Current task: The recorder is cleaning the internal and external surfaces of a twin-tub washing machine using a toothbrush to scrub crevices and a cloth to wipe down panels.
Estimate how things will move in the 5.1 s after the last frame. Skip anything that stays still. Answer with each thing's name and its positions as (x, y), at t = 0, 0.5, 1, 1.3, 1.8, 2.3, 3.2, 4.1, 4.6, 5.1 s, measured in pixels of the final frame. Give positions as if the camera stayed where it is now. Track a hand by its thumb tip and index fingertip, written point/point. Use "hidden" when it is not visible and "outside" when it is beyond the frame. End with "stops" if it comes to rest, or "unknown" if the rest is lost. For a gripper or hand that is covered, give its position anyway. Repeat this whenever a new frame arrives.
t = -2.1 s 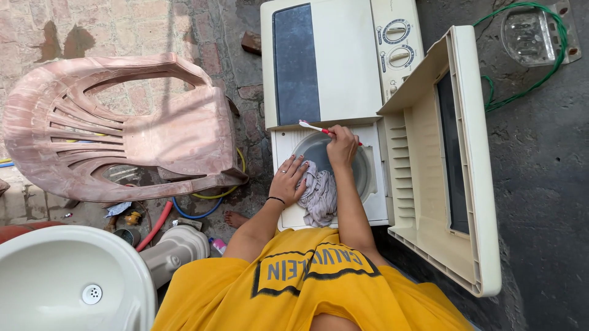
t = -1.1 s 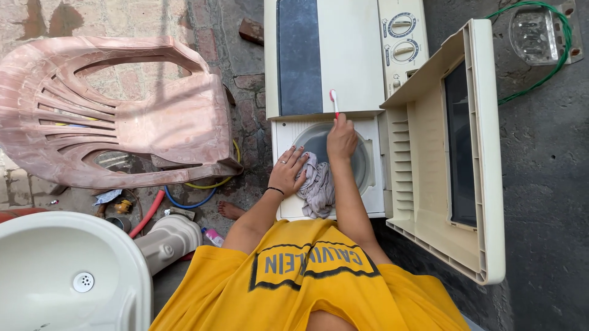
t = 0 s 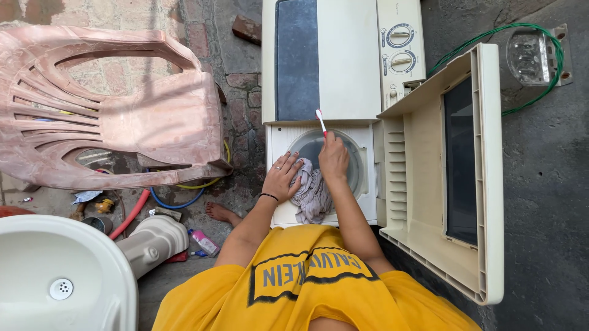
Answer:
red and white toothbrush: (325, 132) (323, 124) (324, 32) (321, 50) (351, 139) (314, 136) (308, 142) (316, 136) (314, 140) (295, 152)
right hand: (324, 138)/(328, 138) (322, 129)/(326, 130) (326, 34)/(328, 37) (322, 55)/(324, 57) (345, 144)/(349, 145) (316, 144)/(319, 139) (307, 146)/(313, 145) (319, 136)/(318, 137) (319, 139)/(320, 140) (296, 153)/(298, 151)

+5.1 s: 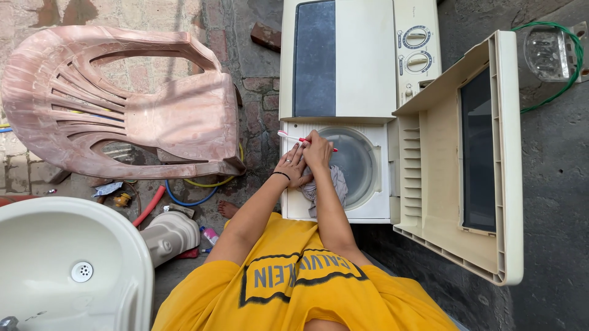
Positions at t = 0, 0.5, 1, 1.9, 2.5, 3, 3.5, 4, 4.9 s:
red and white toothbrush: (305, 141) (329, 130) (295, 136) (306, 124) (295, 133) (293, 132) (299, 133) (294, 137) (301, 132)
left hand: (313, 178)/(311, 153) (313, 179)/(313, 153) (295, 178)/(300, 160) (298, 179)/(301, 159) (306, 176)/(307, 152) (299, 178)/(301, 160) stops
right hand: (306, 141)/(308, 140) (329, 134)/(330, 138) (299, 131)/(296, 130) (303, 124)/(300, 124) (294, 128)/(288, 128) (293, 127)/(288, 128) (298, 128)/(293, 129) (297, 129)/(291, 131) (300, 127)/(291, 124)

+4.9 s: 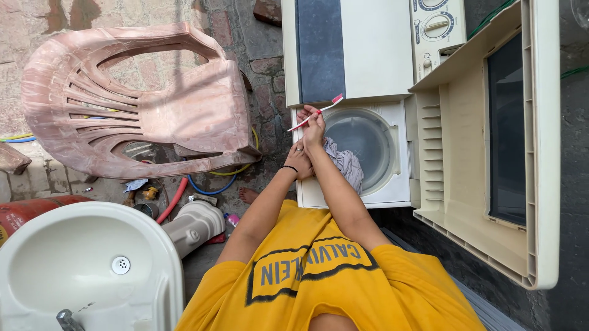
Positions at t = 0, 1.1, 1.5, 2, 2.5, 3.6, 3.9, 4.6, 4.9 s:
red and white toothbrush: (315, 114) (299, 112) (300, 115) (310, 108) (308, 114) (306, 107) (304, 115) (314, 111) (309, 110)
right hand: (314, 109)/(304, 106) (300, 105)/(299, 108) (301, 108)/(301, 108) (312, 102)/(310, 104) (307, 108)/(305, 111) (307, 104)/(304, 106) (305, 107)/(303, 110) (314, 105)/(310, 110) (308, 104)/(305, 106)

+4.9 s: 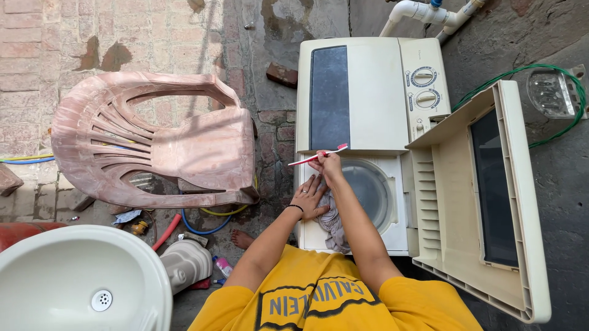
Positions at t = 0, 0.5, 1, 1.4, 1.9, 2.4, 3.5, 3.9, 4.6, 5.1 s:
red and white toothbrush: (318, 156) (325, 156) (322, 155) (315, 157) (322, 156) (313, 159) (363, 163) (357, 169) (349, 170) (348, 168)
left hand: (329, 208)/(326, 183) (327, 208)/(324, 184) (327, 208)/(325, 184) (328, 207)/(325, 183) (329, 204)/(327, 182) (328, 206)/(326, 182) (340, 198)/(340, 175) (341, 194)/(342, 173) (334, 195)/(334, 174) (330, 194)/(330, 173)
right hand: (318, 151)/(315, 153) (325, 150)/(322, 153) (322, 150)/(319, 152) (317, 152)/(315, 154) (324, 151)/(320, 153) (315, 154)/(312, 157) (363, 165)/(365, 162) (357, 172)/(357, 171) (350, 171)/(350, 169) (348, 170)/(351, 167)

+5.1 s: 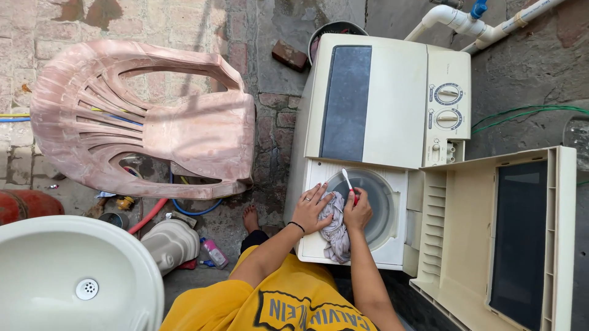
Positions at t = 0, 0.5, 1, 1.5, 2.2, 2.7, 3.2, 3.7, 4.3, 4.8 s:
red and white toothbrush: (352, 190) (350, 192) (345, 174) (364, 177) (369, 180) (360, 179) (386, 176) (376, 168) (374, 180) (369, 168)
left hand: (331, 217)/(333, 195) (328, 219)/(331, 196) (330, 225)/(324, 206) (331, 227)/(322, 207) (331, 225)/(324, 205) (335, 226)/(327, 205) (335, 225)/(326, 205) (336, 224)/(326, 204) (334, 229)/(325, 209) (334, 229)/(325, 209)
right hand: (352, 192)/(355, 190) (349, 195)/(352, 191) (342, 171)/(344, 170) (363, 175)/(364, 176) (369, 182)/(370, 181) (359, 180)/(362, 180) (382, 184)/(391, 174) (376, 185)/(379, 170) (374, 195)/(382, 177) (366, 181)/(371, 174)

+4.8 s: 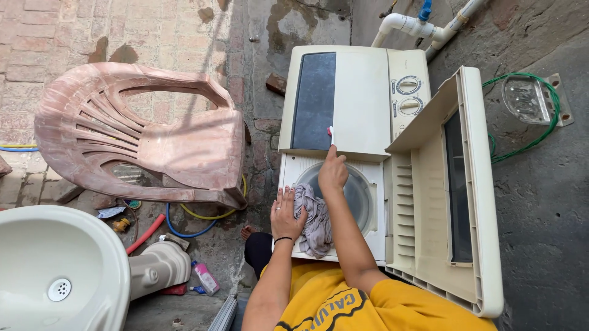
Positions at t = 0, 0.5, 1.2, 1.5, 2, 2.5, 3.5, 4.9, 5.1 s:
red and white toothbrush: (332, 145) (333, 112) (338, 73) (337, 140) (351, 163) (354, 159) (350, 161) (346, 160) (337, 158)
right hand: (331, 159)/(335, 151) (333, 125)/(335, 114) (342, 82)/(340, 75) (339, 155)/(340, 145) (356, 171)/(359, 166) (365, 161)/(363, 157) (360, 165)/(360, 162) (357, 164)/(355, 158) (348, 162)/(345, 158)

